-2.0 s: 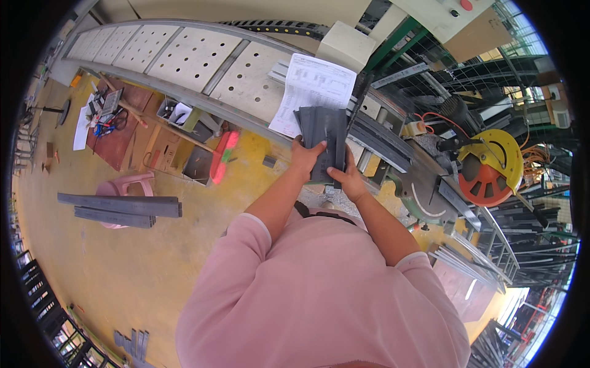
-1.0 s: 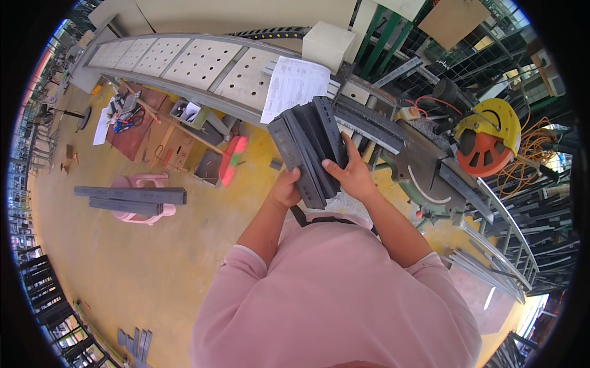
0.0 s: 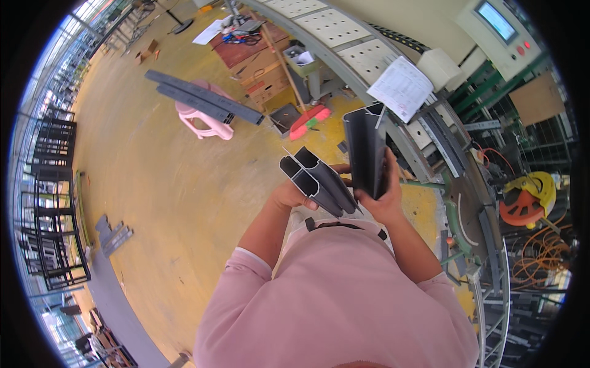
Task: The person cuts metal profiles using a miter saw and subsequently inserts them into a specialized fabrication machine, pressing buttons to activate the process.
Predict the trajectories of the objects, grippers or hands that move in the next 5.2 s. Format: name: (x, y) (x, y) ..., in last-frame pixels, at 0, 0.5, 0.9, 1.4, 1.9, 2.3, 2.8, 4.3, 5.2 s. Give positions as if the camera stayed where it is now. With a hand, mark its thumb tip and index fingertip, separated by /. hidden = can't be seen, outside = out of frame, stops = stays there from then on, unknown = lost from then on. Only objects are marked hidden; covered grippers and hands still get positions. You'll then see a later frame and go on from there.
stack of short dark grey metal profiles: (327, 177) (291, 170) (285, 158) (285, 151) (279, 146) (229, 156) (198, 159) (111, 162) (97, 122)
left hand: (317, 207)/(341, 173) (273, 187)/(298, 162) (263, 169)/(293, 155) (259, 160)/(285, 146) (259, 147)/(285, 140) (221, 166)/(242, 154) (201, 158)/(200, 156) (109, 156)/(112, 160) (95, 120)/(99, 121)
right hand: (358, 192)/(383, 149) (310, 186)/(327, 144) (312, 166)/(325, 133) (303, 163)/(316, 141) (275, 180)/(304, 142) (243, 190)/(256, 144) (240, 162)/(243, 141) (192, 134)/(196, 136) (156, 86)/(158, 87)

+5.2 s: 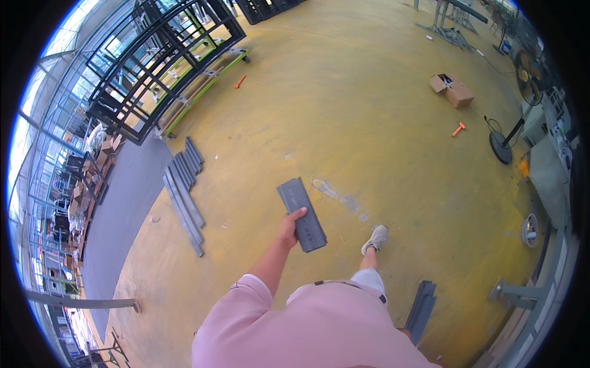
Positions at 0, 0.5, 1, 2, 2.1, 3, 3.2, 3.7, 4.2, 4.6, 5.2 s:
stack of short dark grey metal profiles: (301, 214) (304, 198) (364, 63) (418, 32) (424, 31) (509, 60) (521, 72) (545, 100) (551, 118) stops
left hand: (303, 212)/(306, 213) (313, 200)/(304, 204) (368, 65)/(359, 63) (422, 33)/(418, 32) (427, 31)/(422, 30) (510, 58)/(510, 62) (522, 71)/(521, 76) (543, 94)/(544, 102) (544, 109)/(547, 118) stops
right hand: (395, 330)/(392, 331) (445, 158)/(444, 160) (449, 153)/(447, 156) (468, 53)/(468, 57) (469, 51)/(470, 56) (505, 53)/(511, 64) (517, 63)/(522, 75) (542, 94)/(542, 102) (547, 112)/(551, 117) stops

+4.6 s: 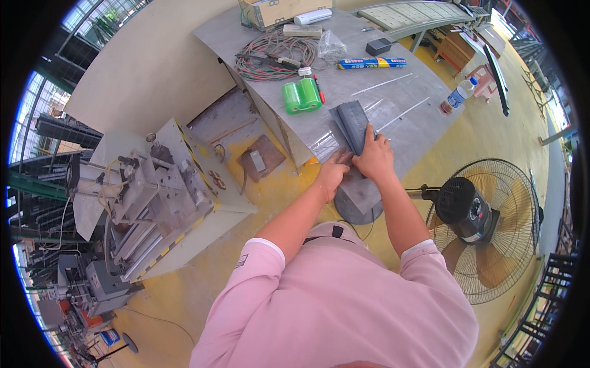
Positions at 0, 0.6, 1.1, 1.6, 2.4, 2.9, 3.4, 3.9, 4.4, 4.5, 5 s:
stack of short dark grey metal profiles: (353, 128) (352, 138) stops
short dark grey metal profile: hidden (370, 119) (366, 117) (294, 198) (177, 238) (179, 233) (182, 231) (181, 229) (182, 224) (180, 226) (175, 219)
short dark grey metal profile: hidden hidden hidden (295, 191) (179, 230) (182, 231) (180, 232) (183, 228) (183, 219) (184, 219) (172, 205)
left hand: (347, 168)/(344, 149) (351, 158)/(346, 138) (351, 156)/(344, 136) (288, 204)/(274, 181) (173, 236)/(179, 232) (173, 230)/(177, 226) (177, 229)/(178, 226) (176, 228)/(178, 225) (185, 240)/(183, 234) (191, 251)/(185, 240) (187, 240)/(184, 237)
right hand: (357, 158)/(373, 125) (370, 148)/(390, 120) (369, 145)/(385, 116) (311, 190)/(300, 193) (178, 236)/(183, 229) (182, 241)/(188, 230) (180, 240)/(185, 230) (184, 236)/(186, 225) (195, 235)/(196, 228) (200, 243)/(201, 235) (178, 213)/(176, 200)

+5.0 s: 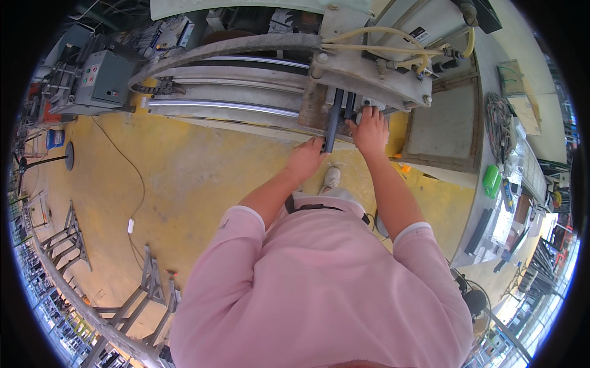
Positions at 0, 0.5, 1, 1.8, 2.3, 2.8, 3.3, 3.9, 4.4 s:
short dark grey metal profile: (334, 120) (335, 118) (339, 106) (338, 98) (336, 98) (333, 97) (314, 111) hidden hidden
left hand: (328, 154)/(321, 143) (326, 155)/(318, 153) (330, 133)/(324, 133) (336, 109)/(317, 105) (338, 105)/(321, 101) (328, 100)/(319, 100) (328, 113)/(300, 106) (308, 155)/(293, 154) (303, 155)/(291, 149)
right hand: (351, 122)/(365, 112) (350, 118)/(367, 102) (333, 126)/(337, 131) (356, 150)/(360, 144) (346, 110)/(355, 95) (359, 104)/(361, 97) (398, 150)/(392, 147) (392, 141)/(386, 141) (381, 127)/(375, 126)

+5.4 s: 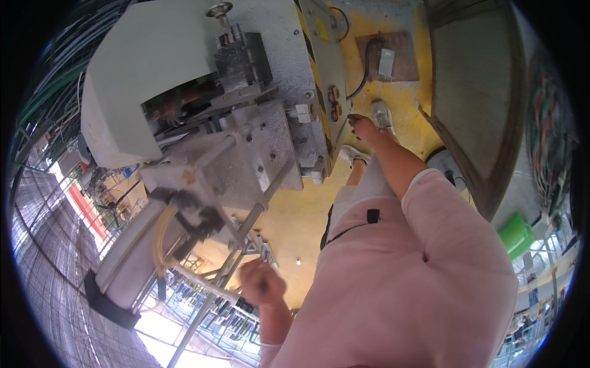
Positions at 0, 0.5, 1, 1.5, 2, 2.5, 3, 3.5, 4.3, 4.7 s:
sliding machine carriage with pneumatic clamp: (207, 184) (207, 184) (207, 184) (207, 184) (207, 184) (207, 185) (190, 188) (189, 177) (169, 166) (159, 155)
left hand: (263, 264)/(261, 263) (301, 270)/(300, 267) (300, 252)/(301, 248) (306, 247)/(306, 242) (313, 228)/(312, 223) (303, 228)/(301, 223) (303, 225)/(301, 220) (302, 220)/(301, 214) (313, 235)/(313, 230) (333, 236)/(335, 232)
right hand: (350, 123)/(346, 118) (344, 117)/(341, 121) (340, 98)/(336, 97) (338, 95)/(337, 99) (345, 136)/(346, 133) (269, 211)/(265, 205) (242, 210)/(239, 204) (235, 205)/(231, 195) (202, 176)/(207, 159) (191, 164)/(194, 149)

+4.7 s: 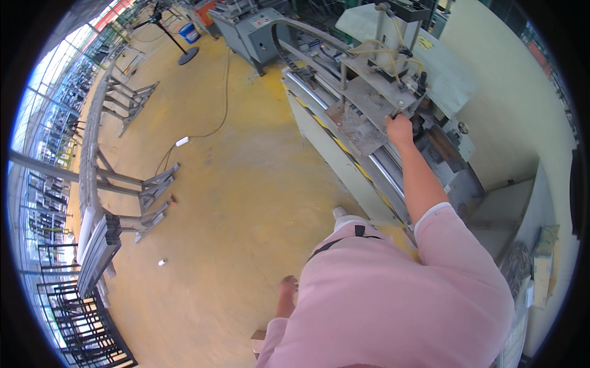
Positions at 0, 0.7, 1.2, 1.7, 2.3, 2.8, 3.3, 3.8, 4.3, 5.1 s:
sliding machine carriage with pneumatic clamp: (383, 85) (359, 66) (343, 62) (361, 75) (410, 116) (420, 135) (423, 152) (436, 151) stops
left hand: (293, 278)/(295, 276) (282, 264)/(282, 261) (284, 278)/(284, 275) (281, 271)/(280, 267) (290, 284)/(292, 281) (307, 266)/(307, 263) (334, 264)/(331, 261) (337, 263)/(333, 259) (365, 208)/(363, 205) (405, 165)/(392, 171)
right hand: (386, 116)/(394, 119) (361, 98)/(370, 99) (347, 86)/(355, 86) (370, 104)/(377, 104) (417, 146)/(424, 151) (426, 173)/(432, 177) (431, 187)/(436, 191) (486, 167)/(485, 162) (472, 193)/(472, 186) (402, 186)/(412, 173)

